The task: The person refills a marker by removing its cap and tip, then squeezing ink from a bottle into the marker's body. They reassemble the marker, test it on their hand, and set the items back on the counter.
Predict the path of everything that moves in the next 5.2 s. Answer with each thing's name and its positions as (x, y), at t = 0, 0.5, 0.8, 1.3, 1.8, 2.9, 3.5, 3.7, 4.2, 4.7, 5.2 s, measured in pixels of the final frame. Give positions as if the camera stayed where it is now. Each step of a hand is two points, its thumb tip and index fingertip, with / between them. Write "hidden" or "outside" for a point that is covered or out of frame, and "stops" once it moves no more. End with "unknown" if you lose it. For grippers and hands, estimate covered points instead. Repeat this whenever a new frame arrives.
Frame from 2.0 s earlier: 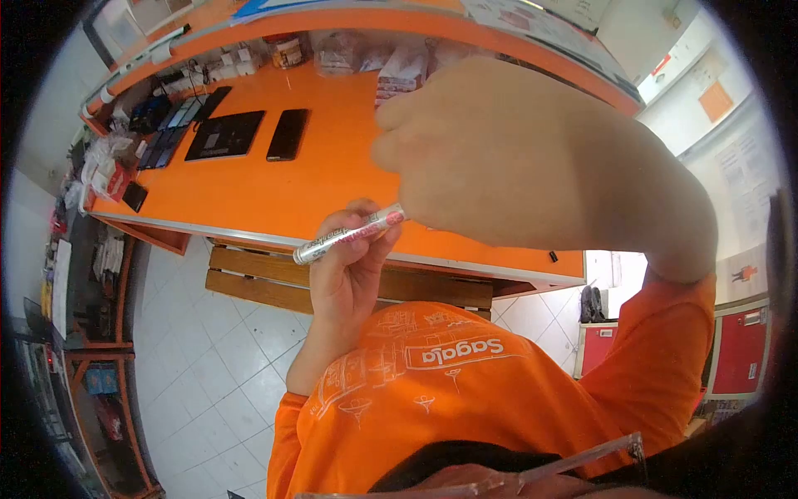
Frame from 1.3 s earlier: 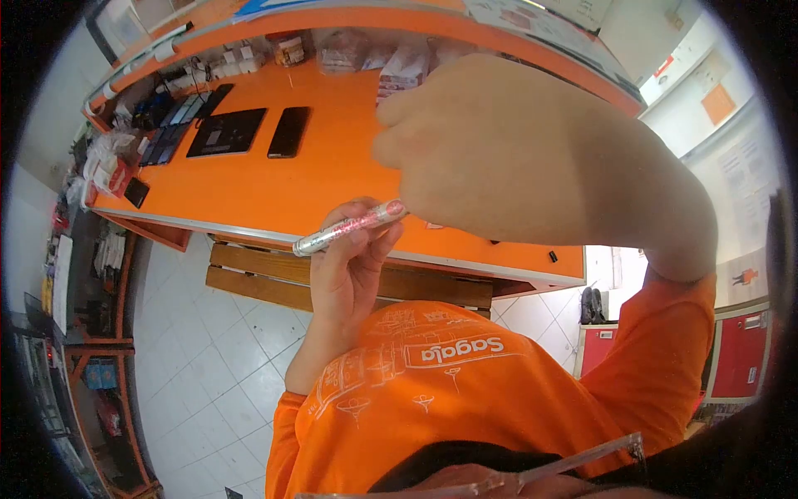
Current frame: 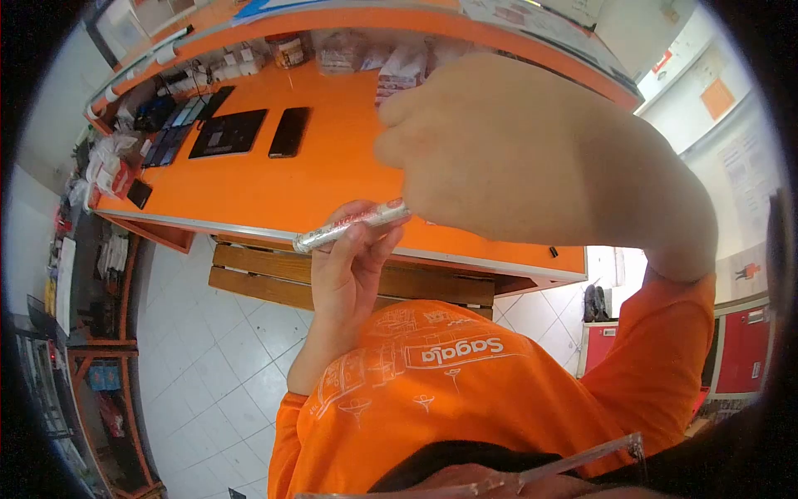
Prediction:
white marker pen: (354, 226) (358, 233) (328, 237) (286, 238) (296, 244) (338, 258) (332, 294) (333, 303) (337, 313) stops
black ink bottle: hidden hidden hidden (428, 175) (431, 167) (421, 139) (352, 141) (328, 148) (342, 175) (335, 186) (335, 180)
black pointed bottle nozzle: hidden hidden hidden (410, 149) (403, 176) (337, 185) (311, 224) (313, 245) (313, 256) (312, 267) (312, 278)
left hand: (352, 227)/(361, 203) (334, 231)/(352, 219) (294, 232)/(320, 228) (291, 254)/(285, 225) (254, 274)/(290, 219) (328, 284)/(344, 251) (306, 306)/(354, 282) (306, 316)/(358, 298) (308, 322)/(363, 309) stops
right hand: (434, 185)/(441, 176) (467, 169)/(454, 156) (440, 144)/(426, 119) (436, 184)/(437, 156) (426, 164)/(414, 154) (360, 208)/(380, 123) (313, 223)/(318, 123) (305, 238)/(304, 127) (313, 272)/(310, 143) (312, 276)/(316, 165) (310, 268)/(323, 154)

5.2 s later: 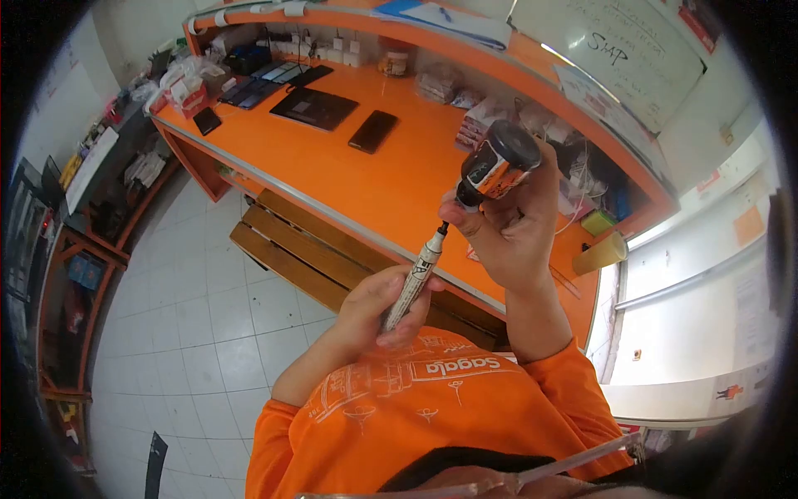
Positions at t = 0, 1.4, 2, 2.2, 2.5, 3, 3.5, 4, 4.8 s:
white marker pen: (418, 276) (416, 260) (410, 251) (408, 246) (408, 239) (372, 250) (430, 244) (510, 285) (501, 286)
black ink bottle: (500, 161) (517, 156) (507, 149) (511, 147) (509, 143) (558, 261) (532, 296) (523, 299) (514, 284)
black pointed bottle nozzle: (446, 222) (455, 216) (451, 209) (451, 204) (507, 238) (539, 260) hidden hidden (532, 286)
left hand: (392, 272)/(439, 284) (414, 283)/(415, 248) (413, 272)/(407, 238) (410, 265)/(403, 233) (403, 256)/(397, 224) (371, 249)/(377, 250) (439, 264)/(443, 255) (508, 301)/(529, 288) (511, 295)/(516, 273)
right hand: (442, 216)/(502, 141) (449, 214)/(507, 142) (446, 203)/(505, 122) (448, 201)/(506, 127) (454, 189)/(512, 122) (545, 263)/(548, 257) (527, 301)/(523, 296) (526, 311)/(514, 297) (527, 287)/(527, 279)

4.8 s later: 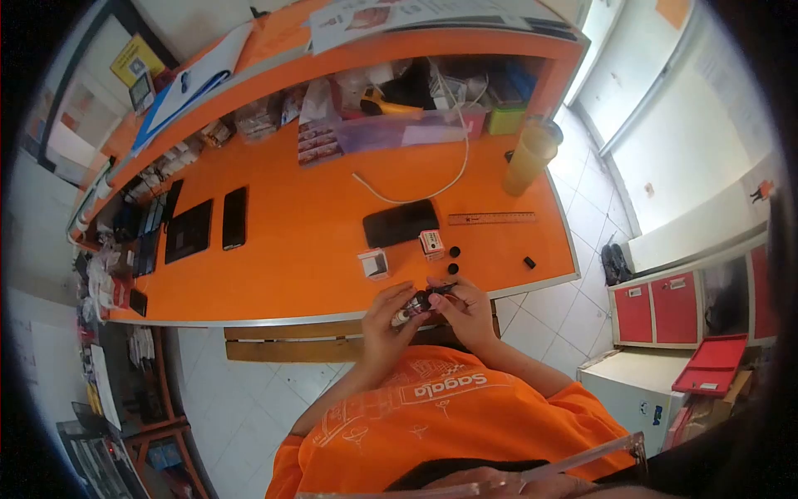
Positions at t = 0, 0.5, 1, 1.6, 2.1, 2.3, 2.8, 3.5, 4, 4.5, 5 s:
white marker pen: (401, 317) (392, 325) (388, 331) (386, 334) (382, 330) (384, 328) (397, 299) (461, 283) (469, 307) (478, 318) (481, 316)
black ink bottle: (416, 304) (408, 306) (405, 308) (405, 311) (405, 309) (406, 308) (419, 294) (482, 276) (488, 297) (493, 302) (495, 302)
black pointed bottle nozzle: (440, 291) (432, 288) (431, 289) (430, 294) (429, 291) (429, 291) (444, 273) (516, 268) (524, 289) (530, 295) (519, 297)
left hand: (423, 314)/(410, 292) (416, 316)/(404, 293) (414, 318)/(402, 296) (413, 320)/(403, 299) (413, 319)/(399, 298) (415, 320)/(401, 298) (428, 305)/(416, 285) (484, 288)/(483, 261) (490, 312)/(491, 283) (487, 321)/(496, 289) (487, 320)/(497, 286)
right hand: (433, 298)/(431, 286) (426, 300)/(425, 288) (425, 304)/(425, 290) (425, 308)/(428, 297) (424, 304)/(425, 294) (425, 303)/(426, 293) (442, 278)/(440, 275) (517, 277)/(517, 258) (519, 301)/(518, 289) (526, 307)/(526, 296) (535, 303)/(530, 291)

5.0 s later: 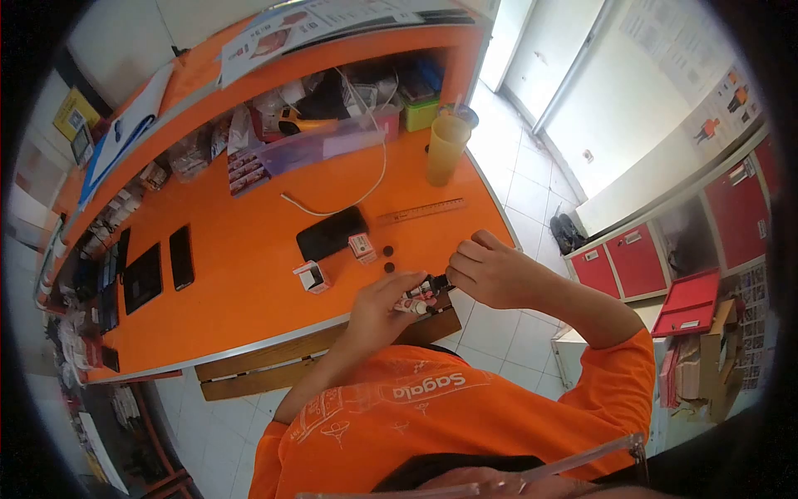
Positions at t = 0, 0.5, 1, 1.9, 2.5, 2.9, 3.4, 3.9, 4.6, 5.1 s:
white marker pen: (414, 306) (421, 315) (424, 316) (370, 292) (292, 323) (269, 311) (288, 287) (291, 287) (305, 265) (299, 265)
black ink bottle: (425, 289) (430, 293) (429, 286) (398, 300) (309, 313) (277, 300) (293, 291) (296, 293) hidden hidden
black pointed bottle nozzle: (449, 279) (455, 281) (458, 277) (415, 286) (329, 287) (317, 278) (315, 274) hidden hidden hidden
round black bottle cap: (389, 267) (389, 267) (389, 267) (389, 267) (389, 267) (389, 267) (389, 267) (389, 267) (389, 267) (364, 274)
left hand: (422, 309)/(423, 273) (421, 308)/(426, 278) (413, 305)/(425, 275) (396, 304)/(401, 296) (318, 324)/(305, 303) (285, 307)/(276, 294) (299, 297)/(286, 287) (303, 301)/(288, 287) (318, 278)/(296, 278) (307, 277)/(297, 282)
right hand: (467, 282)/(459, 272) (466, 285)/(461, 285) (459, 278)/(462, 281) (431, 279)/(426, 279) (337, 294)/(331, 289) (323, 285)/(320, 277) (324, 278)/(322, 269) (323, 278)/(323, 271) (389, 271)/(396, 252) (363, 280)/(368, 263)

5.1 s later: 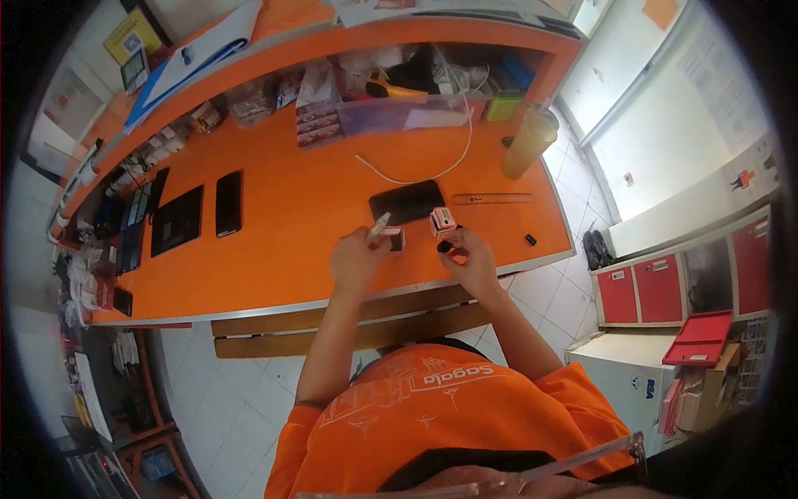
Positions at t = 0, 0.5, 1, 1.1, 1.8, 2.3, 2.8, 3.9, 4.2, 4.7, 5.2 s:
white marker pen: (378, 227) (375, 236) (388, 246) (389, 245) (383, 249) (390, 245) (379, 260) (389, 260) (379, 270) (267, 355) (265, 366)
small red and white ink box: (393, 240) (397, 249) (402, 254) (402, 253) (403, 252) (407, 252) (404, 253) (403, 255) (402, 255) (277, 4) (338, 88)
round black bottle cap: (444, 247) (396, 256) hidden hidden hidden hidden hidden hidden hidden hidden hidden
left hand: (385, 241)/(371, 245) (383, 244)/(375, 253) (390, 259)/(386, 260) (391, 259)/(386, 261) (391, 258)/(385, 259) (404, 259)/(389, 251) (394, 269)/(380, 251) (397, 268)/(389, 250) (390, 278)/(378, 259) (289, 345)/(279, 339) (281, 355)/(274, 352)
right hand: (443, 253)/(451, 238) (402, 265)/(395, 251) (406, 257)/(401, 254) (406, 257)/(402, 255) (419, 253)/(411, 250) (423, 264)/(416, 252) (416, 260)/(411, 245) (415, 268)/(407, 257) (412, 264)/(402, 254) (288, 9)/outside (342, 86)/(343, 71)

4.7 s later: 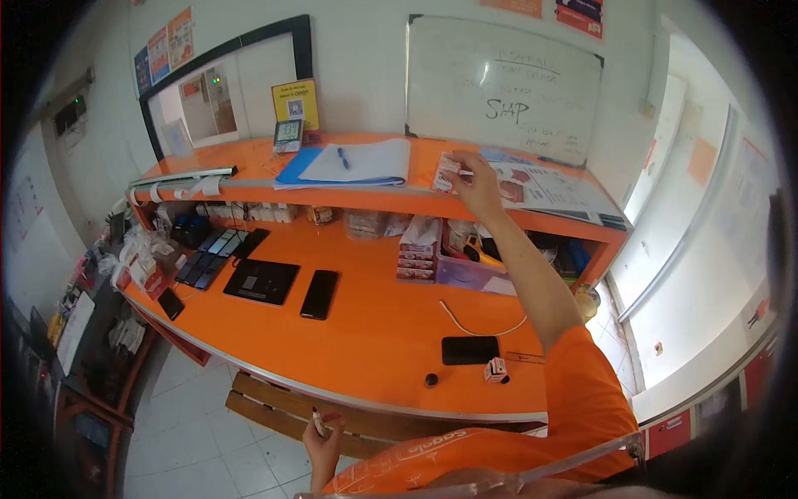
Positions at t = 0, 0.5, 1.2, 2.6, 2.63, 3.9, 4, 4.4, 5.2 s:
white marker pen: (319, 423) (311, 431) (329, 433) (488, 383) (490, 383) (501, 398) (498, 399) (424, 416) (388, 381)
small red and white ink box: (446, 173) (448, 243) stops
small red and white ink box: (495, 369) (495, 369) (495, 369) (509, 382) (511, 382) (524, 399) (524, 398) (446, 413) (403, 379)
round black bottle cap: (505, 379) (505, 379) (505, 379) (523, 375) (525, 376) (551, 391) (555, 386) (489, 392) (451, 372)
left hand: (344, 423)/(335, 416) (330, 428)/(324, 424) (348, 431)/(345, 427) (505, 390)/(505, 372) (507, 391)/(506, 373) (512, 409)/(521, 386) (511, 410)/(520, 387) (450, 423)/(443, 406) (410, 389)/(395, 377)
right hand: (451, 179)/(455, 157) (450, 243)/(455, 231) (447, 246)/(449, 238) (520, 384)/(525, 374) (523, 384)/(528, 374) (536, 400)/(539, 392) (540, 396)/(543, 390) (491, 390)/(484, 387) (451, 377)/(453, 371)

